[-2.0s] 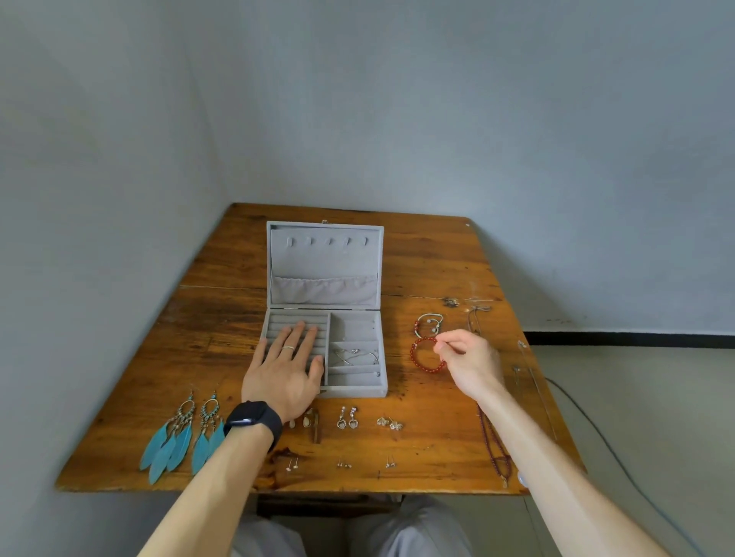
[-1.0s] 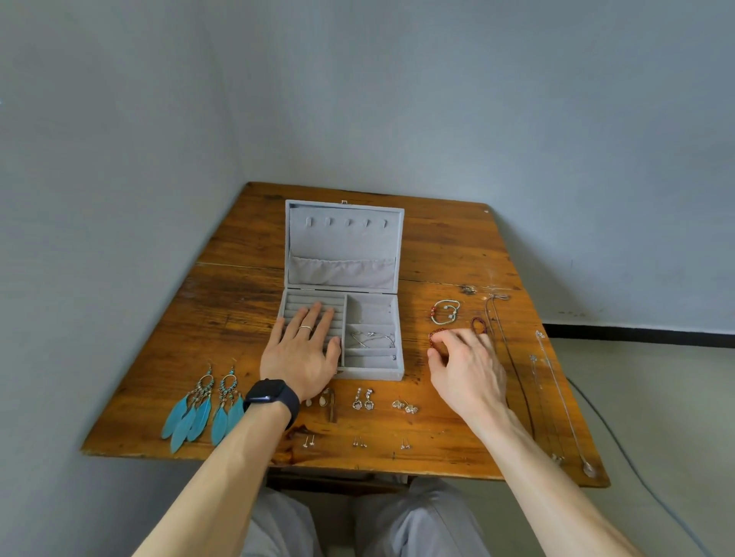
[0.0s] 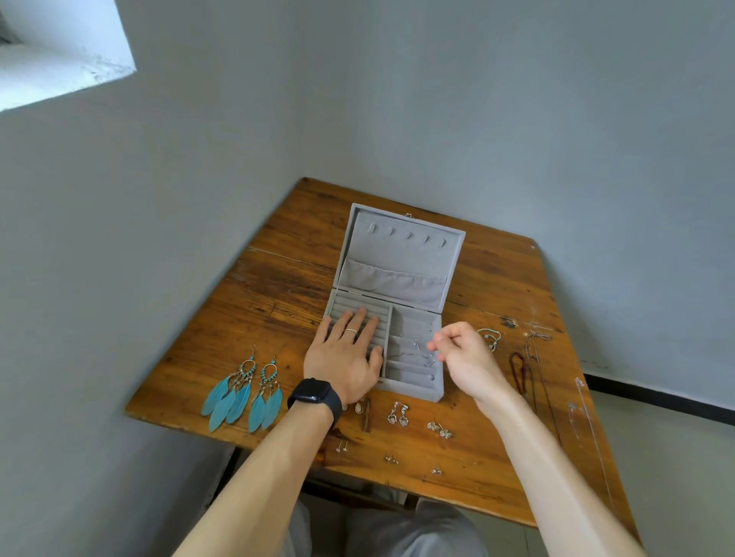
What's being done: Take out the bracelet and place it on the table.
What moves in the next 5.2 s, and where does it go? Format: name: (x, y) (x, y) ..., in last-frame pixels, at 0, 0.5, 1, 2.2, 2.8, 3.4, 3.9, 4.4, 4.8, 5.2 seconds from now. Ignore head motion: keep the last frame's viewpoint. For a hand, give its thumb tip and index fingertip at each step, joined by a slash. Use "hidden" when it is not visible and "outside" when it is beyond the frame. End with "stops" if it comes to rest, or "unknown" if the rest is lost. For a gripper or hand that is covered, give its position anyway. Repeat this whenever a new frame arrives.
silver charm bracelet: (423, 349) (493, 433) (495, 457) (481, 419) stops
thin chain bracelet: (421, 363) (421, 363) hidden (434, 382) (466, 455) (510, 508) (502, 468) (495, 464) (494, 487) (499, 485)
left hand: (377, 342)/(374, 309) (380, 343)/(386, 321) (415, 344)/(414, 339) (439, 356)/(442, 361) (473, 449)/(470, 453) (494, 497)/(489, 497) (484, 448)/(474, 450) (478, 432)/(466, 428) (480, 488)/(482, 474) (478, 496)/(478, 478)
right hand: (440, 334)/(433, 337) (504, 422)/(502, 409) (507, 454)/(504, 441) (501, 405)/(498, 400) (467, 472)/(459, 429) (526, 517)/(522, 521) (521, 472)/(515, 468) (521, 465)/(518, 449) (529, 531)/(500, 495) (530, 533)/(507, 501)

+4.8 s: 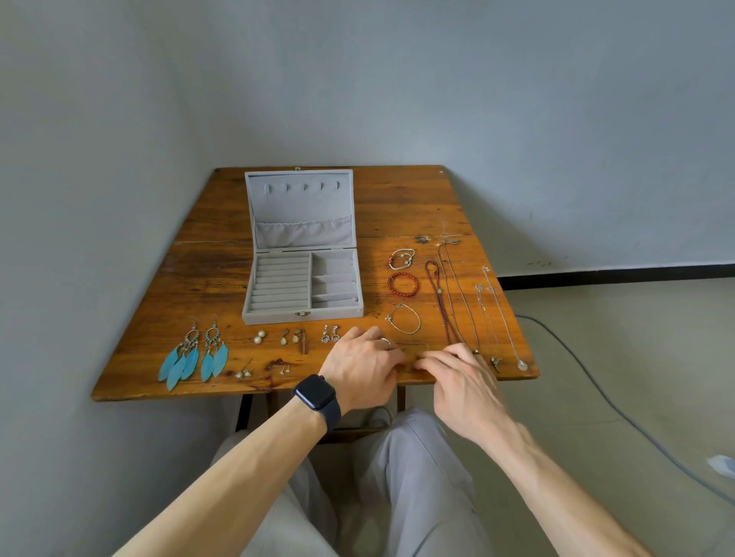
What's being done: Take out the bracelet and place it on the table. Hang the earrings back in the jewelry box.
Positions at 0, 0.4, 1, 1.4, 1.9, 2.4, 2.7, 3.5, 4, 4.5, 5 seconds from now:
thin chain bracelet: (410, 359) (412, 357) (398, 353) (388, 351) stops
turquoise feather earring: (214, 353) (214, 353) (214, 353) (214, 353) (215, 353) (191, 324) (234, 307) (346, 355) (338, 361) (301, 317) (284, 261)
turquoise feather earring: (181, 357) (181, 357) (181, 357) (181, 357) (181, 357) (181, 357) (185, 358) (300, 347) (273, 347) (256, 318) (255, 263)
left hand: (398, 362)/(404, 355) (397, 369)/(401, 359) (228, 343)/(229, 319) (166, 345)/(159, 321) (162, 345)/(158, 322) (177, 316)/(172, 310) (196, 315)/(192, 314) (317, 292)/(320, 297) (305, 292)/(309, 301) (282, 261)/(286, 273) (266, 218)/(271, 226)
right hand: (446, 383)/(420, 366) (446, 384)/(427, 369) (323, 347)/(316, 338) (216, 314)/(216, 300) (204, 317)/(208, 309) (206, 295)/(204, 297) (251, 286)/(249, 283) (343, 313)/(348, 299) (312, 305)/(316, 292) (291, 274)/(285, 272) (280, 228)/(274, 231)

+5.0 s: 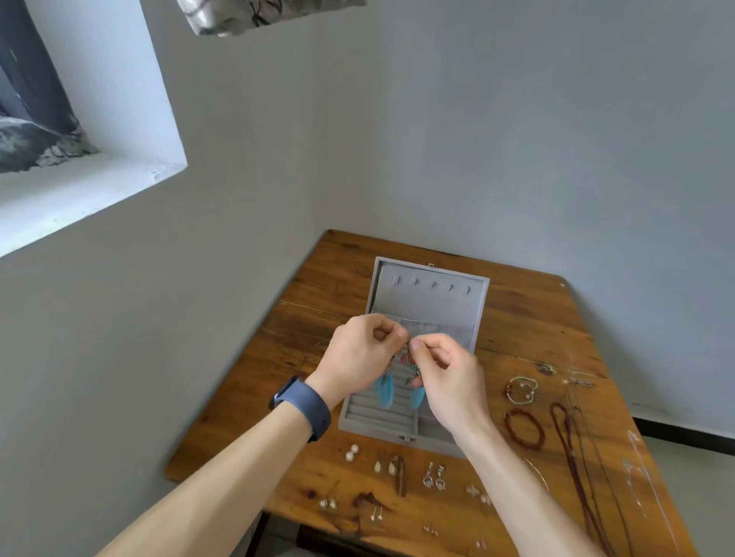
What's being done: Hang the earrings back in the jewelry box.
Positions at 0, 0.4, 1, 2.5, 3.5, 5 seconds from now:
turquoise feather earring: (417, 388) (409, 333) (419, 350) (446, 395) (400, 311) (398, 316)
turquoise feather earring: (386, 385) (372, 322) (388, 342) (404, 395) (359, 315) (356, 316)
left hand: (402, 327)/(402, 334) (389, 295)/(391, 299) (405, 317)/(409, 312) (405, 313)/(403, 315) (383, 289)/(371, 272) (383, 288)/(372, 275)
right hand: (416, 342)/(409, 344) (408, 301)/(404, 302) (416, 312)/(410, 311) (439, 331)/(431, 332) (398, 273)/(395, 281) (394, 282)/(390, 289)

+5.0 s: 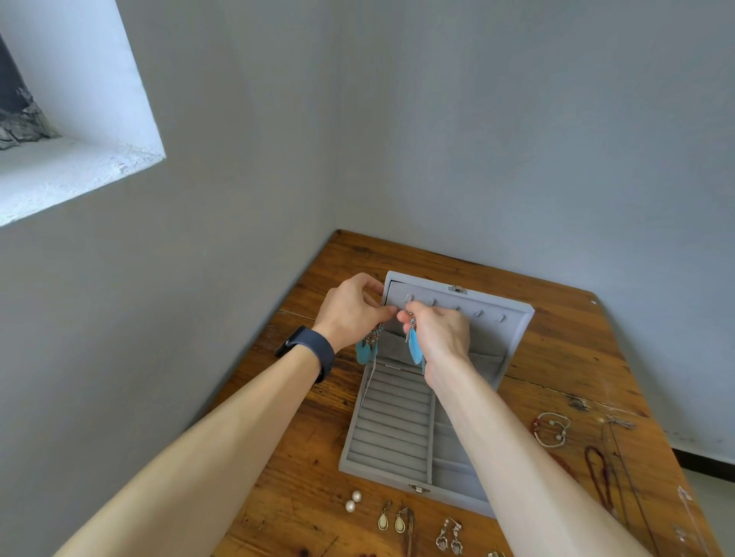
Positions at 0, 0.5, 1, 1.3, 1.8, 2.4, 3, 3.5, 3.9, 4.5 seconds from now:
turquoise feather earring: (413, 339) (421, 325) (433, 328) (422, 333) (414, 334) (410, 324) (401, 323) stops
turquoise feather earring: (366, 347) hidden hidden hidden hidden hidden (389, 366) (427, 403) (428, 383) (425, 334)
left hand: (397, 305)/(385, 288) (394, 320)/(387, 301) (398, 331)/(400, 331) (398, 333)/(400, 329) (399, 334)/(400, 328) (400, 331)/(400, 322) (409, 318)/(410, 326) (429, 334)/(433, 339) (431, 334)/(430, 340) (397, 303)/(372, 269)
right hand: (410, 298)/(405, 306) (424, 325)/(421, 324) (426, 327)/(427, 323) (425, 335)/(421, 328) (433, 353)/(423, 332) (421, 361)/(416, 337) (421, 362)/(417, 340) (429, 362)/(421, 358) (434, 350)/(425, 353) (412, 296)/(408, 302)

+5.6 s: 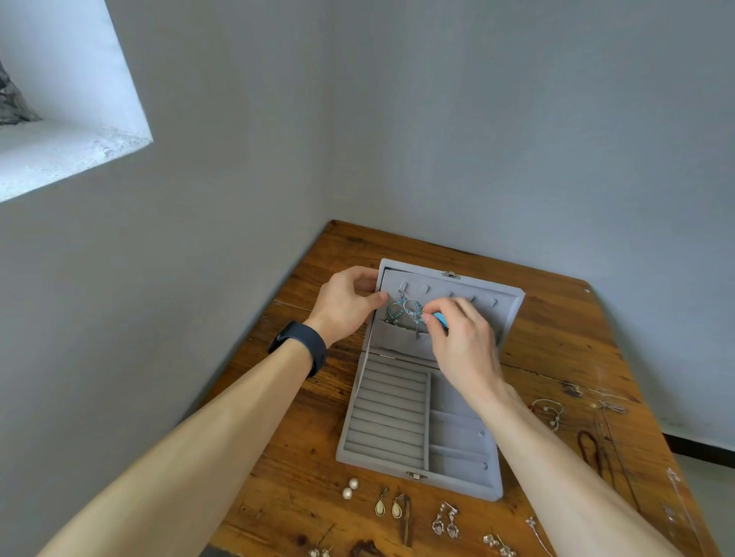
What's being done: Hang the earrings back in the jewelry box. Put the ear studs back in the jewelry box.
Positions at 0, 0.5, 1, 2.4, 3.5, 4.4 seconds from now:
turquoise feather earring: (426, 315) (403, 317) (408, 315) (397, 312) (401, 317) (401, 317)
left hand: (386, 292)/(382, 273) (384, 291)/(381, 273) (385, 291)/(380, 274) (385, 292)/(381, 272) (366, 504)/(375, 464) outside/(365, 513)
right hand: (429, 317)/(429, 314) (401, 331)/(412, 321) (417, 319)/(423, 321) (395, 328)/(402, 329) outside outside

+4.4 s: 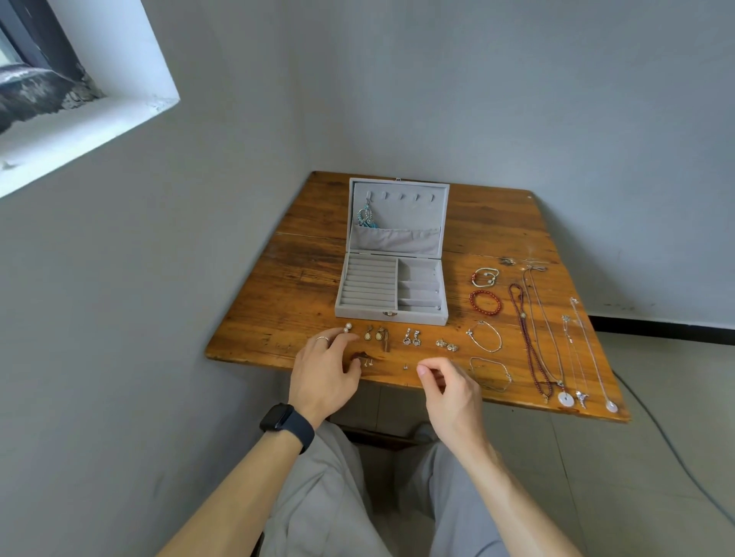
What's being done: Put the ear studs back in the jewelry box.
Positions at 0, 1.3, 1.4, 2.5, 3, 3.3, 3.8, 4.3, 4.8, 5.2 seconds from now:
tiny ear stud: hidden hidden hidden (379, 288) (387, 304) (385, 305) hidden hidden hidden hidden
silver flower ear stud: (452, 348) (452, 348) (452, 348) (452, 348) (452, 348) (452, 348) (452, 348) (452, 348) (455, 347) (470, 331)
left hand: (358, 358)/(356, 333) (315, 309)/(316, 312) (316, 309)/(318, 311) (379, 288)/(377, 289) (386, 301)/(365, 302) (382, 301)/(352, 297) (384, 302)/(375, 297) (385, 300)/(373, 295) (447, 338)/(445, 322) (422, 305)/(420, 304)
right hand: (423, 371)/(420, 369) (392, 295)/(388, 298) (387, 300)/(385, 302) (455, 352)/(452, 342) (475, 367)/(476, 361) (466, 371)/(470, 363) (464, 375)/(464, 354) (468, 360)/(468, 347) (461, 348)/(460, 344) (473, 338)/(466, 325)

